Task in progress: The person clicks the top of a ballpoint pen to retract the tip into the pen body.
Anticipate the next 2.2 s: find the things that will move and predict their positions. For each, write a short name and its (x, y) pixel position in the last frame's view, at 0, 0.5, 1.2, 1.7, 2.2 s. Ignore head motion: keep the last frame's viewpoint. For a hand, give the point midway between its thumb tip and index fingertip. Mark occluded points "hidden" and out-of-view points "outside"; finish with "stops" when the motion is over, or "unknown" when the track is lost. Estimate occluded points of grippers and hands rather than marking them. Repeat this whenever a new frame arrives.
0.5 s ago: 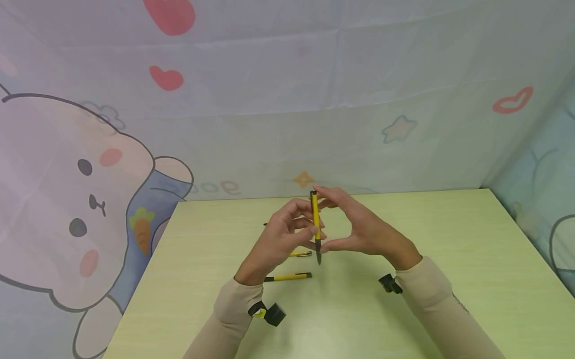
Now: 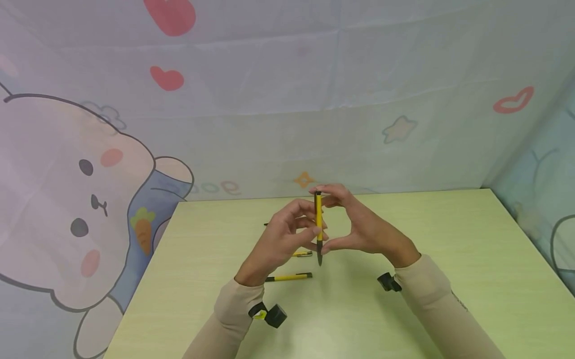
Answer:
yellow ballpoint pen with black grip: (319, 227) (318, 226) (304, 245) (297, 263) (293, 283)
left hand: (317, 219) (317, 218) (304, 238) (298, 255) (292, 277)
right hand: (316, 219) (317, 218) (334, 208) (338, 211) (342, 211)

